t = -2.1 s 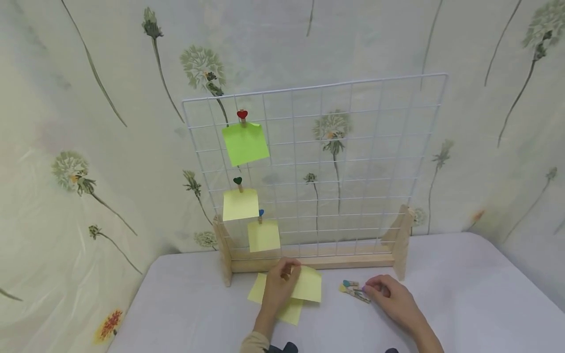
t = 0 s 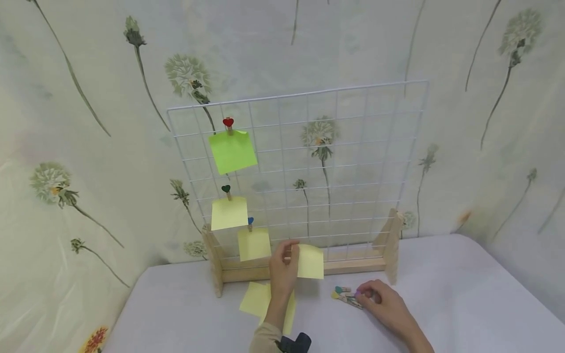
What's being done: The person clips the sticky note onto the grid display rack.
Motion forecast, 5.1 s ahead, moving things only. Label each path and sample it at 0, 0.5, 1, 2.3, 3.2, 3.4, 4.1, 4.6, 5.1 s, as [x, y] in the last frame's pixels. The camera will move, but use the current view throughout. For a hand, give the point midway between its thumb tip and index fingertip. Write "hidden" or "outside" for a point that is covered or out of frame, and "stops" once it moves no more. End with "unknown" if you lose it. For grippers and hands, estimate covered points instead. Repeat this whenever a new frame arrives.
yellow sticky note: [310, 262] [311, 257] [311, 253] [315, 244] stops
purple heart clothespin: [358, 295] [359, 295] [361, 292] [362, 286] [365, 284] [366, 283] [363, 275] [356, 261] [347, 247]
left hand: [308, 241] [307, 239] [308, 236] [309, 231] [310, 227] stops
right hand: [365, 289] [365, 290] [369, 286] [373, 278] [374, 277] [377, 274] [374, 268] [367, 256] [358, 243]

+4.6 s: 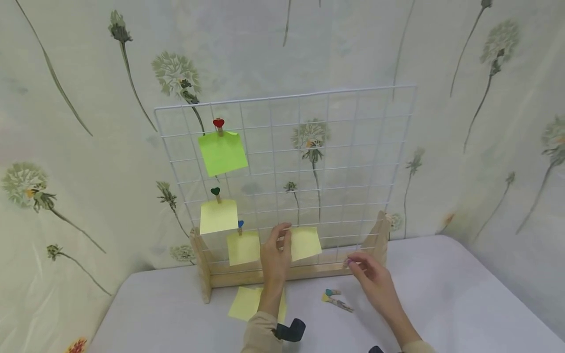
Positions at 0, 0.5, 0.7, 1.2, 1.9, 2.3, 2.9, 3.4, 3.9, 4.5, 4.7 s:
purple heart clothespin: [347, 263] [338, 249] [335, 245] [326, 235] [314, 229] [309, 228] [306, 226] stops
right hand: [358, 257] [349, 244] [343, 239] [335, 230] [325, 225] [321, 224] [318, 221] [315, 220] stops

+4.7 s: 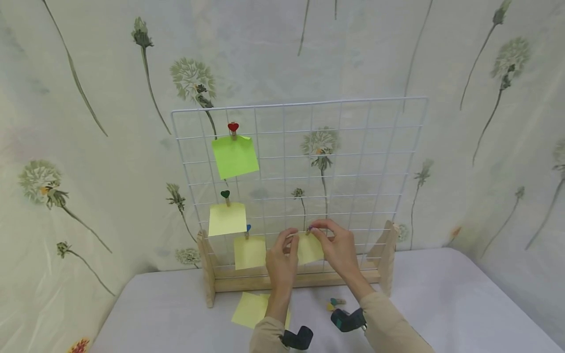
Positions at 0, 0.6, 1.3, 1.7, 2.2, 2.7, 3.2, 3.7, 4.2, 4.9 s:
left hand: [308, 231] [307, 230] [308, 231] [308, 232] [309, 232] [309, 233] [306, 235] [307, 240] [306, 243] [307, 247]
right hand: [321, 226] [319, 225] [320, 224] [321, 224] [321, 225] [325, 227] [331, 233] [337, 245] [342, 254] [347, 267]

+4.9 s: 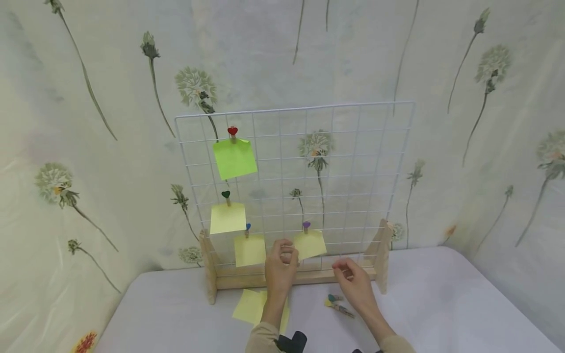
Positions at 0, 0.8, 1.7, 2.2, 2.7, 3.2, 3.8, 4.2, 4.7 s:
left hand: [305, 245] [304, 253] [293, 265] [289, 273] [286, 278] [279, 284] [277, 291] stops
right hand: [343, 265] [348, 274] [353, 282] [355, 285] [356, 287] stops

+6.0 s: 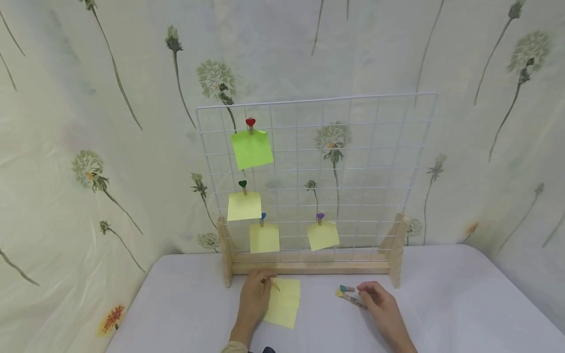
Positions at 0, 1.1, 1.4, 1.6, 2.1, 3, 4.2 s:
yellow sticky note: [271, 291] [266, 291] [266, 293] [266, 294] [265, 293] [262, 285] [260, 279]
left hand: [284, 275] [273, 276] [271, 276] [271, 277] [272, 279] [267, 269] [262, 266]

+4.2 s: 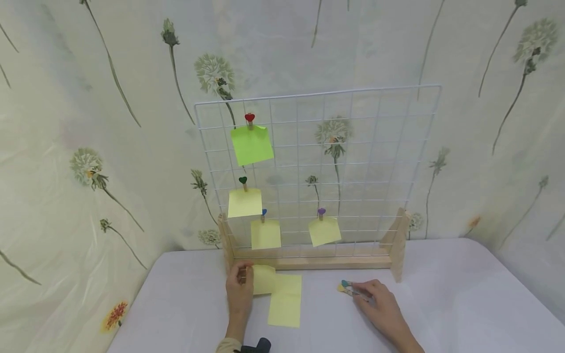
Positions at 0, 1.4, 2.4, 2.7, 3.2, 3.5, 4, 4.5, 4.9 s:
yellow sticky note: [261, 279] [268, 281] [275, 277] [279, 275] [295, 271] [303, 265] [305, 257] [310, 243] [310, 228]
yellow sticky note: [284, 310] [290, 314] [295, 318] stops
left hand: [264, 263] [270, 264] [278, 258] [281, 254] [295, 247] [303, 242] [305, 237] [307, 225] [307, 211]
right hand: [361, 287] [363, 283] [367, 282] [368, 282] [365, 282] [367, 281] stops

